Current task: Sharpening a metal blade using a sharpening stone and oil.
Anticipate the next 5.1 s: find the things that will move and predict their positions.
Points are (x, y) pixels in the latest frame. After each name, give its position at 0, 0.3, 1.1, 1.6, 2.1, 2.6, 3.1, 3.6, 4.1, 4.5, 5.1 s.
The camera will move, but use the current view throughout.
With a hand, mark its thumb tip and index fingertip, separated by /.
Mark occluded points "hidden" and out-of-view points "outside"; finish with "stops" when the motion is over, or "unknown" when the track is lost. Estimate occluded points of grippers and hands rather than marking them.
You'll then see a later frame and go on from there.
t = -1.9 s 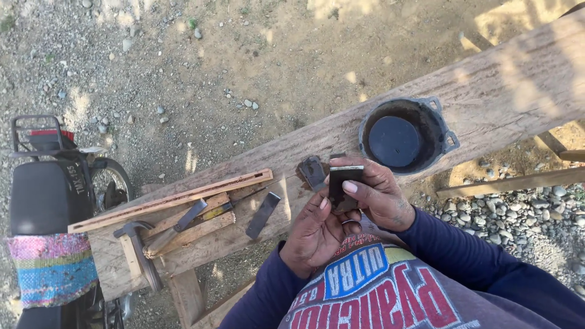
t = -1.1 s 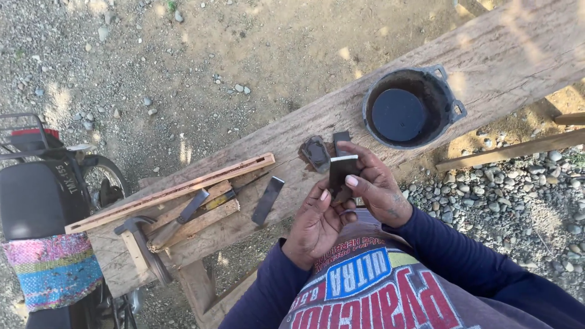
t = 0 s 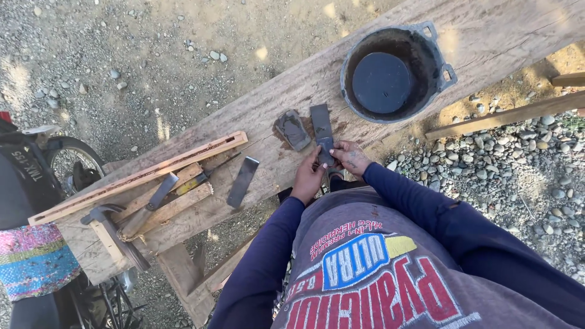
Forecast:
flat steel plane blade: (326, 152) (326, 151) (360, 122) (394, 68) (336, 130) (326, 148) (327, 150) (327, 153) stops
left hand: (327, 166)/(320, 145) (329, 168)/(320, 146) (339, 153)/(329, 123) (314, 179)/(312, 166) (313, 171)/(313, 160) (317, 168)/(317, 155) (326, 170)/(324, 150) (327, 173)/(323, 153) (331, 178)/(323, 157) stops
right hand: (330, 151)/(328, 153) (333, 160)/(335, 142) (360, 122)/(358, 116) (399, 69)/(404, 66) (348, 145)/(349, 139) (336, 163)/(330, 156) (333, 169)/(329, 156) (334, 173)/(329, 155) stops

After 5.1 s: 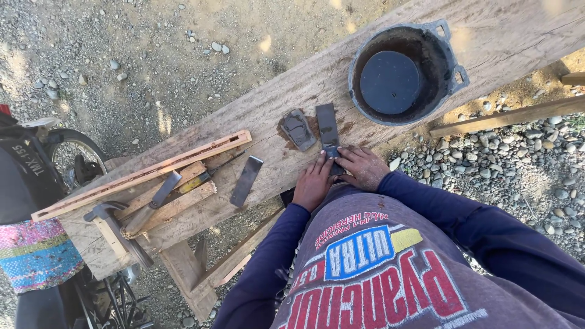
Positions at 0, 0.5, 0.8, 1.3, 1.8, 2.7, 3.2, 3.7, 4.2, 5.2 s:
flat steel plane blade: (334, 159) (334, 159) (333, 149) (331, 143) (333, 156) (332, 155) (329, 139) (329, 128) (329, 122) (334, 162)
left hand: (337, 177)/(330, 158) (338, 177)/(330, 157) (336, 166)/(329, 147) (334, 159)/(327, 140) (335, 174)/(330, 155) (334, 173)/(328, 154) (332, 155)/(325, 137) (329, 145)/(324, 127) (331, 136)/(324, 118) (336, 182)/(330, 161)
right hand: (342, 179)/(337, 159) (342, 179)/(338, 158) (340, 169)/(336, 147) (338, 161)/(334, 141) (340, 175)/(336, 155) (339, 174)/(335, 154) (336, 160)/(332, 137) (336, 148)/(331, 127) (336, 140)/(331, 119) (339, 182)/(337, 161)

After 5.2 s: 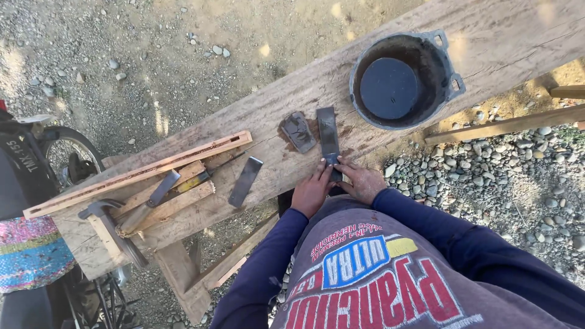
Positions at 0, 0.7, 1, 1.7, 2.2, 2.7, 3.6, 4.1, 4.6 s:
flat steel plane blade: (334, 166) (331, 151) (333, 162) (333, 160) (331, 143) (331, 135) (330, 127) stops
left hand: (335, 185)/(329, 166) (332, 166)/(326, 148) (335, 180)/(330, 162) (334, 177)/(330, 159) (332, 160)/(326, 141) (331, 150)/(326, 132) (331, 140)/(326, 123) stops
right hand: (338, 186)/(336, 166) (338, 167)/(333, 148) (340, 181)/(337, 161) (339, 179)/(336, 158) (338, 160)/(334, 141) (337, 151)/(334, 132) (336, 143)/(333, 123) stops

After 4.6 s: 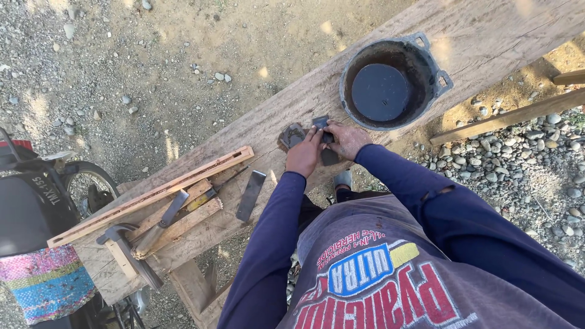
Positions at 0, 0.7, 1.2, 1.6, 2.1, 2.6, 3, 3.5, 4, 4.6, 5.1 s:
flat steel plane blade: (325, 133) (326, 135) (326, 134) (329, 161) (327, 156) (329, 161) (330, 163) (329, 167) stops
left hand: (325, 145)/(320, 130) (326, 146)/(320, 131) (325, 145)/(320, 131) (332, 179)/(325, 162) (328, 168)/(322, 152) (331, 175)/(324, 160) (331, 178)/(325, 162) (331, 182)/(325, 166) stops
right hand: (328, 147)/(326, 128) (330, 149)/(327, 130) (330, 148)/(327, 129) (335, 178)/(332, 159) (331, 169)/(329, 151) (336, 177)/(331, 158) (337, 179)/(332, 161) (336, 184)/(332, 165) stops

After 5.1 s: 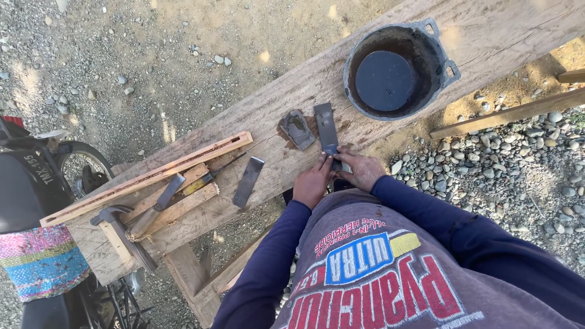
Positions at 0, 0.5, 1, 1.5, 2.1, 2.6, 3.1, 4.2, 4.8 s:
flat steel plane blade: (334, 157) (332, 153) (333, 151) (333, 152) (332, 153) (331, 155) (327, 138) (330, 151) (330, 154)
left hand: (334, 175)/(329, 157) (335, 169)/(329, 153) (334, 168)/(330, 151) (333, 169)/(329, 152) (334, 171)/(329, 154) (332, 171)/(327, 154) (329, 156)/(325, 140) (329, 169)/(326, 149) (329, 174)/(326, 152)
right hand: (339, 175)/(335, 156) (373, 92)/(375, 78) (363, 104)/(364, 101) (335, 138)/(325, 131) (343, 142)/(330, 134) (339, 176)/(333, 152) (334, 156)/(329, 137) (337, 170)/(333, 149) (339, 173)/(333, 153)

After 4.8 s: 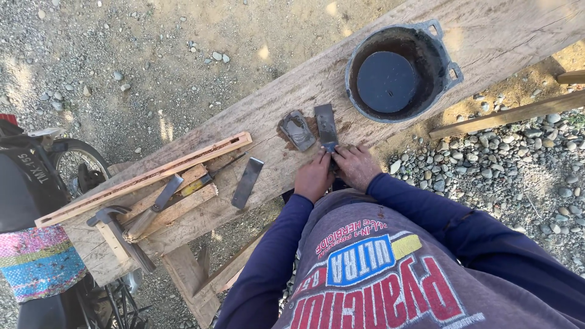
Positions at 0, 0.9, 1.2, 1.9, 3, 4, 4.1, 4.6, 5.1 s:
flat steel plane blade: (331, 154) (330, 138) (331, 151) (330, 143) (330, 151) (331, 151) (332, 155) (331, 153) (330, 149)
left hand: (329, 175)/(327, 153) (331, 160)/(326, 136) (331, 173)/(327, 152) (328, 162)/(325, 141) (330, 170)/(326, 150) (332, 171)/(328, 154) (332, 174)/(328, 156) (330, 173)/(328, 153) (332, 168)/(327, 149)
right hand: (340, 174)/(334, 154) (338, 157)/(332, 134) (339, 172)/(332, 148) (338, 162)/(332, 139) (338, 170)/(331, 148) (340, 174)/(335, 148) (341, 174)/(334, 151) (339, 173)/(334, 148) (339, 166)/(332, 143)

